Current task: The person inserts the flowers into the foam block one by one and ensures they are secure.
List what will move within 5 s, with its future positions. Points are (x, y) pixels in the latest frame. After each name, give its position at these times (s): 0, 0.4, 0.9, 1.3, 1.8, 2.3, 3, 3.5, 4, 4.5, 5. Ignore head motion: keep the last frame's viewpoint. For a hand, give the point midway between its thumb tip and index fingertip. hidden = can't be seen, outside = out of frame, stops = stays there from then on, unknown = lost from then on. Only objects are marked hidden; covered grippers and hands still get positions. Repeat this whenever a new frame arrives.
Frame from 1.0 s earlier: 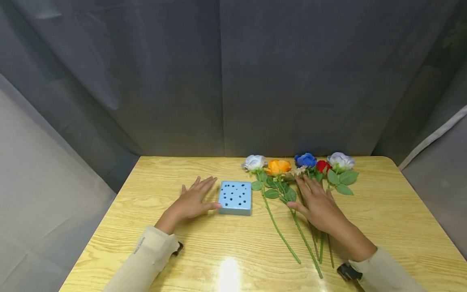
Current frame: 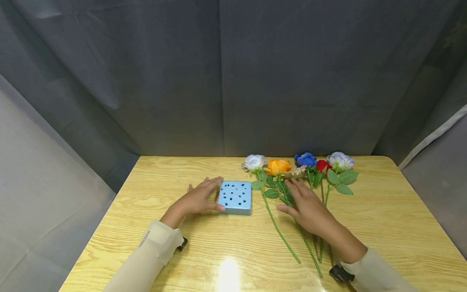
right hand: (288, 192) (284, 194) (280, 197) (277, 201) (275, 206) (277, 214) (277, 218) (278, 215) (277, 214) (272, 211) (269, 217)

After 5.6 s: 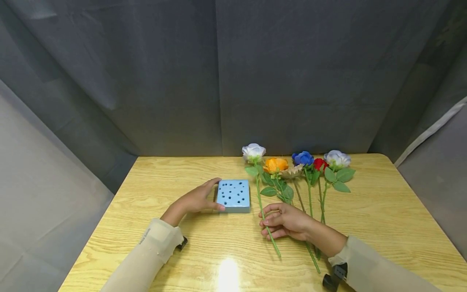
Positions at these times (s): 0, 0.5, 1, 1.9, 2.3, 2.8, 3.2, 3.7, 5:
white artificial rose: (257, 179) (256, 174) (255, 163) (250, 147) (247, 140) (242, 132) (239, 127) (234, 123) (226, 132)
right hand: (267, 217) (267, 215) (266, 206) (258, 187) (253, 180) (245, 173) (239, 166) (231, 160) (226, 167)

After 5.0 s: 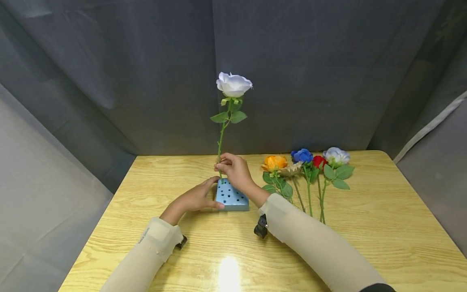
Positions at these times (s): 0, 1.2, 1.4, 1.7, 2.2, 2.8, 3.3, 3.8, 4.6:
white artificial rose: (223, 128) (226, 134) (226, 135) (228, 140) (229, 141) (234, 142) stops
right hand: (223, 164) (226, 171) (226, 172) (227, 175) (227, 175) (227, 175) (228, 174) (230, 174) (242, 176)

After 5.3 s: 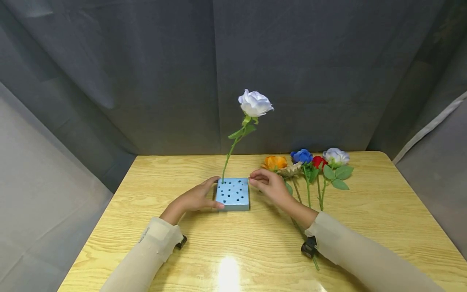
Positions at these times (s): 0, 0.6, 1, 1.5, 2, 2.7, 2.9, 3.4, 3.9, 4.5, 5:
orange artificial rose: (277, 170) (277, 170) (277, 170) (277, 170) (277, 170) (277, 170) (280, 189) (280, 187) (281, 186) (277, 185) (275, 185)
right hand: (256, 178) (267, 183) (277, 188) (289, 196) (297, 204) (298, 214) (297, 216) (297, 216) (298, 211) (293, 210) (287, 212)

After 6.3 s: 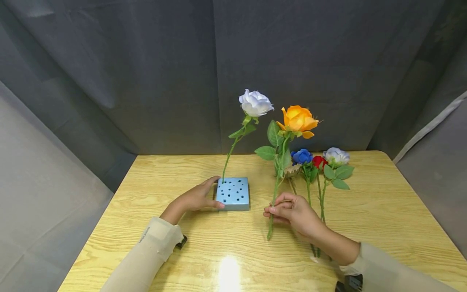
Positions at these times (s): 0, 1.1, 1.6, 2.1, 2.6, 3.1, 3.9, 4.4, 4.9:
orange artificial rose: (281, 161) (257, 134) (246, 127) (244, 125) (239, 125) (237, 127) (235, 130) stops
right hand: (276, 207) (252, 176) (243, 168) (241, 163) (238, 161) (237, 163) (236, 166) stops

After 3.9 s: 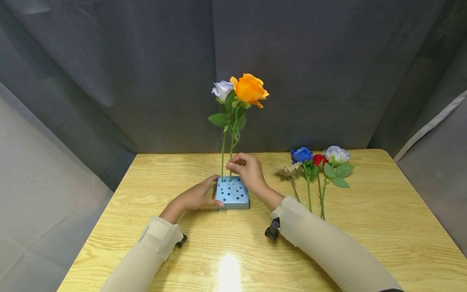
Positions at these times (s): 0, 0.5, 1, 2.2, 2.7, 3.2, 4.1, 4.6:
orange artificial rose: (233, 129) (232, 131) (231, 131) (223, 140) stops
right hand: (235, 165) (235, 166) (235, 167) (232, 170) (234, 169) (250, 171) (281, 176) (295, 181)

